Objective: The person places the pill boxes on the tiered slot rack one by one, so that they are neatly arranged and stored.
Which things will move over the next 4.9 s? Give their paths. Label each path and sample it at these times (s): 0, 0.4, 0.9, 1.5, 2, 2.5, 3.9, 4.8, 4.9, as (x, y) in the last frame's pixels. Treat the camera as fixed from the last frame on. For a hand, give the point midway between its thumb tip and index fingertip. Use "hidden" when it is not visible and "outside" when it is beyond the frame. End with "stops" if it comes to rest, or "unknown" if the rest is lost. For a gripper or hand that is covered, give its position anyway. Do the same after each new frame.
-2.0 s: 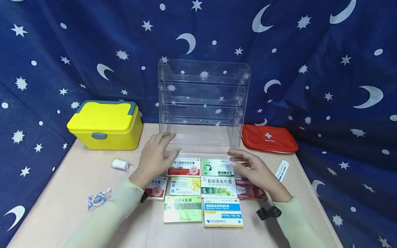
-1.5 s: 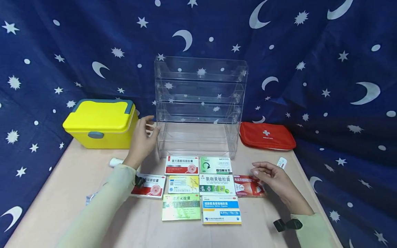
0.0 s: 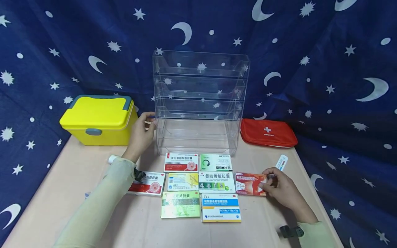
red-orange pill box: (251, 184) (252, 179) (253, 180) (225, 123) (188, 50) (171, 59) stops
right hand: (267, 181) (271, 178) (271, 182) (248, 120) (206, 43) (188, 49) (231, 162) stops

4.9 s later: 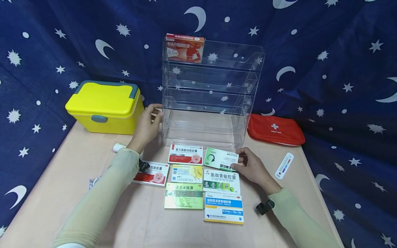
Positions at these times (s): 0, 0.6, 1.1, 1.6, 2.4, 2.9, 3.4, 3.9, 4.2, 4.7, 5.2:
green and white pill box with ring logo: (221, 159) (222, 158) (222, 157) (228, 110) (233, 42) (232, 48) (234, 50) (234, 53) stops
right hand: (239, 160) (241, 160) (240, 160) (250, 113) (256, 36) (253, 37) (256, 39) (259, 43) (263, 49) (240, 145) (240, 174)

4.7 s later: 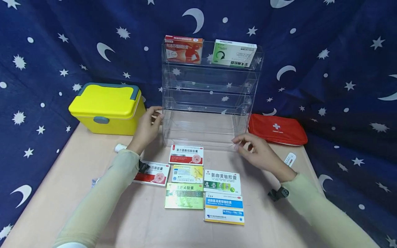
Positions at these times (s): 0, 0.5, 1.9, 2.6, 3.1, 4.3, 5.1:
white pill box with green picture strip: (222, 182) (222, 182) (223, 175) (223, 173) (223, 174) (193, 64) (185, 74)
right hand: (239, 145) (241, 175) (237, 172) (239, 172) (239, 178) (209, 57) (199, 66)

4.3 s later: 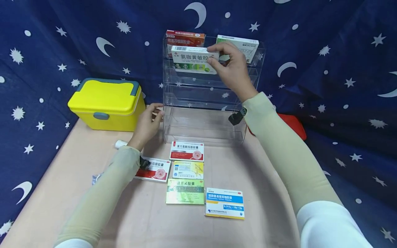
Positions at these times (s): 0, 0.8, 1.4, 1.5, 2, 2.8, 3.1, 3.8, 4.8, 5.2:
white pill box with green picture strip: (195, 60) (186, 70) stops
blue and white pill box: (225, 203) (225, 203) (225, 203) (225, 203) (225, 203) (224, 202) (224, 202) (225, 202) (229, 177) (230, 180)
right hand: (211, 53) (201, 62) (211, 86) (214, 103) (237, 169) (238, 199) (240, 197) (240, 196) (248, 176) (248, 182)

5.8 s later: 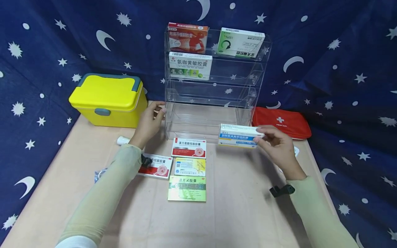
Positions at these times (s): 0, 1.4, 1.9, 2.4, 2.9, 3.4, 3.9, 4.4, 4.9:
blue and white pill box: (241, 136) (246, 59) (240, 66) (240, 67) stops
right hand: (261, 135) (267, 49) (260, 55) (262, 57) (260, 59) (264, 63) (221, 136) (202, 154) (207, 150)

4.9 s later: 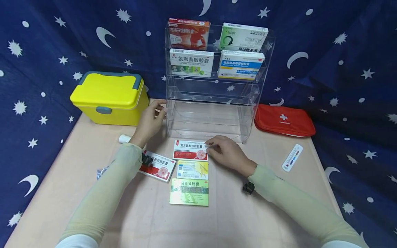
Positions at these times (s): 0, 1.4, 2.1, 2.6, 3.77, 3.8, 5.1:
white and red pill box: (190, 150) (192, 151) (200, 102) (192, 80) (189, 88) stops
yellow and white pill box: (192, 170) (192, 170) (192, 170) (192, 170) (192, 170) (192, 170) (201, 155)
right hand: (209, 149) (209, 150) (223, 101) (211, 75) (213, 153) (213, 157) (217, 158)

